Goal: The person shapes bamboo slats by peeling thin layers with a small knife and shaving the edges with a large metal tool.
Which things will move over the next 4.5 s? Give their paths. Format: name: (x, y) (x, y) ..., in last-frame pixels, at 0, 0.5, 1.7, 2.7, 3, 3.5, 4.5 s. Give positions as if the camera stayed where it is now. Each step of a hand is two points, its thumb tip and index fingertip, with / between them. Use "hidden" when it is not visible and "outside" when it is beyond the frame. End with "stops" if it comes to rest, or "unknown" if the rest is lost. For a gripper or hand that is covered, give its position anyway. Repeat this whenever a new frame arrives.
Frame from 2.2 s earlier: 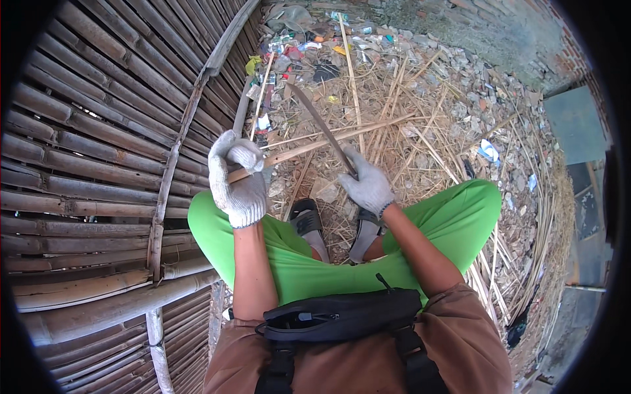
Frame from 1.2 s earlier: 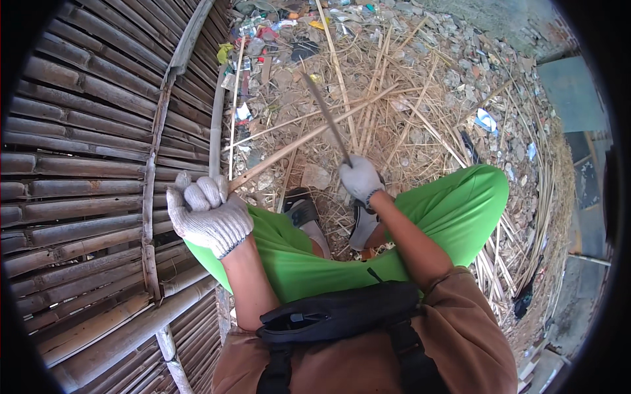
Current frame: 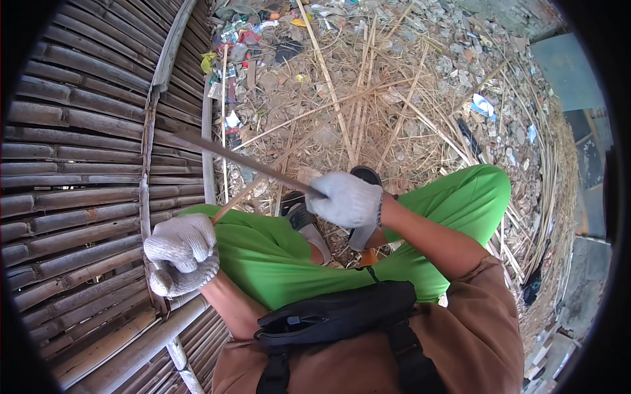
long thin bamboo slat: (271, 168) (257, 194) (276, 169) (286, 146) (278, 147) (260, 157) (262, 149)
large metal machete: (251, 164) (267, 178) (288, 150) (323, 107) (202, 164) (294, 121) (239, 143)
left hand: (157, 281)/(185, 267) (176, 292)/(204, 271) (164, 292)/(181, 273) (130, 258)/(155, 249) (125, 253)/(152, 241) (121, 283)/(132, 235) (179, 162)/(204, 150)
right hand: (319, 199)/(322, 199) (328, 197)/(332, 192) (345, 178)/(348, 180) (323, 149)/(325, 162) (259, 208)/(264, 203) (320, 163)/(324, 167) (287, 180)/(292, 179)

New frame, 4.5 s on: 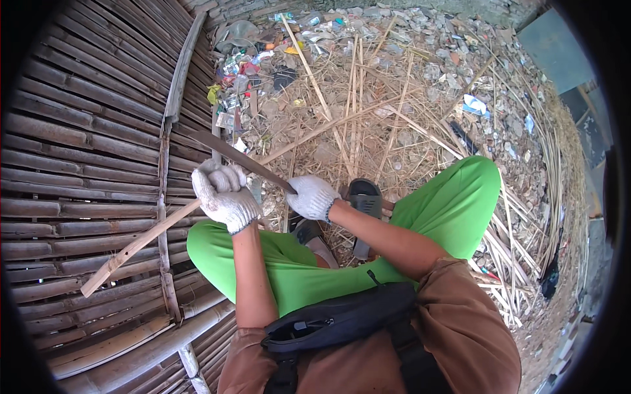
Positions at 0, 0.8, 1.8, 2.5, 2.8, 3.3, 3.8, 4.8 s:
long thin bamboo slat: (262, 163) (230, 177) (218, 195) (220, 195) (217, 196) (213, 197) (212, 194) (218, 186)
large metal machete: (246, 162) (293, 157) (263, 185) (311, 172) (259, 192) (275, 190) (321, 179) (336, 174)
left hand: (194, 174)/(214, 165) (171, 186)/(187, 179) (157, 199)/(172, 191) (166, 190)/(179, 186) (163, 191)/(177, 190) (160, 192)/(173, 189) (160, 187)/(171, 185) (164, 173)/(175, 172)
right hand: (291, 193)/(296, 192) (307, 194)/(314, 197) (294, 214)/(299, 216) (324, 201)/(327, 202) (293, 218)/(297, 215) (304, 216)/(309, 216) (326, 215)/(330, 215) (334, 217)/(338, 220)

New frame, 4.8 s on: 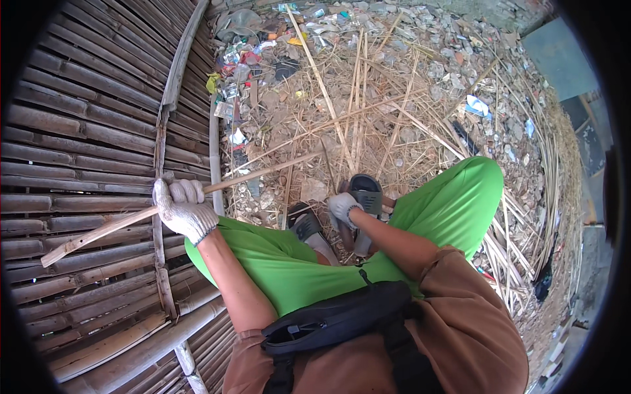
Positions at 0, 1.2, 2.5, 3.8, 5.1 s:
long thin bamboo slat: (211, 188) (206, 187) (201, 196) (208, 183) (211, 183)
large metal machete: (329, 171) (264, 179) (270, 178) (304, 179) (320, 167)
left hand: (155, 176)/(167, 174) (142, 215)/(174, 205) (140, 223)/(165, 206) (138, 210)/(170, 197) (142, 210)/(174, 197)
right hand: (328, 215)/(332, 218) (291, 216)/(297, 219) (299, 217)/(302, 222) (311, 213)/(314, 218) (333, 203)/(335, 200)

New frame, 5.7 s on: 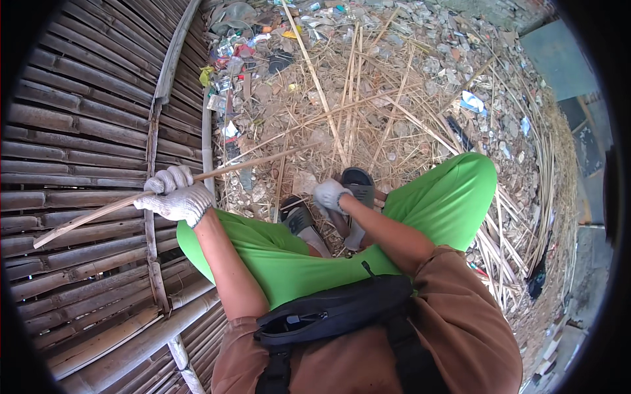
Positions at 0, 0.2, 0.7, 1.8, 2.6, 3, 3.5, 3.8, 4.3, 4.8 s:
long thin bamboo slat: (201, 176) (190, 189) (194, 192) (199, 173) (145, 136) (148, 137) (147, 138) (151, 140) (153, 144) (166, 112)
large metal machete: (320, 172) (263, 174) (263, 179) (268, 162) (270, 105) (270, 119) (268, 122) (275, 127) (270, 124) (289, 103)
left hand: (132, 204)/(163, 191) (123, 222)/(152, 209) (127, 222)/(162, 214) (122, 195)/(163, 187) (139, 145)/(186, 136) (144, 146)/(191, 136) (147, 147)/(194, 138) (148, 149)/(195, 140) (150, 151)/(197, 141) (163, 123)/(215, 123)
right hand: (316, 202)/(316, 205) (293, 202)/(299, 202) (292, 202)/(299, 202) (292, 197)/(295, 200) (287, 151)/(295, 153) (284, 158)/(292, 161) (282, 160)/(291, 162) (285, 160)/(294, 162) (290, 167)/(299, 170) (299, 159)/(301, 160)

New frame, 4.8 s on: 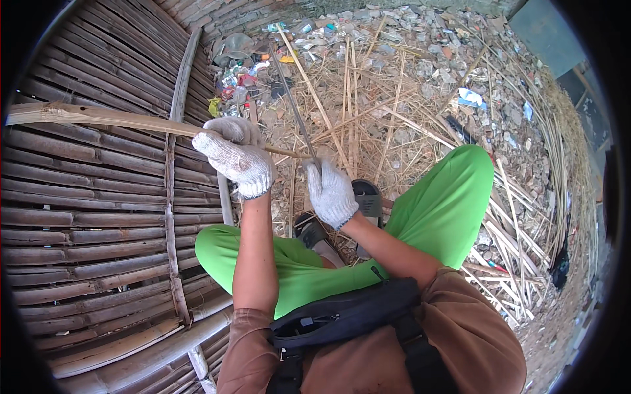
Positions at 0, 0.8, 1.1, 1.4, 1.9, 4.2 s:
long thin bamboo slat: (189, 130) (180, 148) (176, 151) (177, 171) (181, 183) (210, 177)
large metal machete: (299, 119) (323, 166) (295, 169) (289, 175) (261, 175) (337, 186)
left hand: (187, 139)/(231, 138) (181, 154)/(220, 145) (168, 164)/(209, 151) (160, 180)/(198, 165) (159, 194)/(197, 177) (144, 198)/(176, 187)
right hand: (310, 169)/(314, 170) (334, 200)/(341, 202) (307, 187)/(316, 194) (302, 192)/(311, 197) (295, 202)/(302, 200) (340, 214)/(342, 212)

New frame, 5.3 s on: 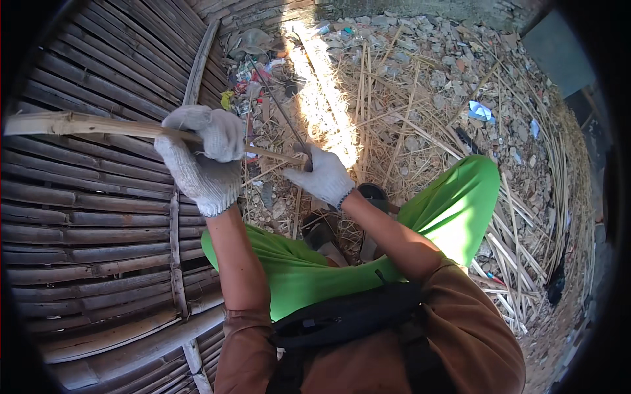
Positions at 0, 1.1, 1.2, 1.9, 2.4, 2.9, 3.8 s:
long thin bamboo slat: (182, 136) (266, 161) (262, 175) (228, 195) (209, 197) (208, 209) (232, 193)
large metal machete: (287, 120) (334, 129) (315, 140) (369, 159) (311, 189) (225, 196) (223, 177)
left hand: (156, 148)/(199, 121) (164, 206)/(172, 182) (142, 224)/(150, 200) (111, 245)/(114, 217) (99, 244)/(113, 193) (118, 259)/(139, 199) (120, 253)/(172, 194)
right hand: (291, 170)/(307, 160) (327, 131)/(320, 153) (319, 155)/(315, 179) (360, 180)/(356, 191) (312, 206)/(325, 211) (271, 229)/(285, 224) (284, 214)/(299, 213)

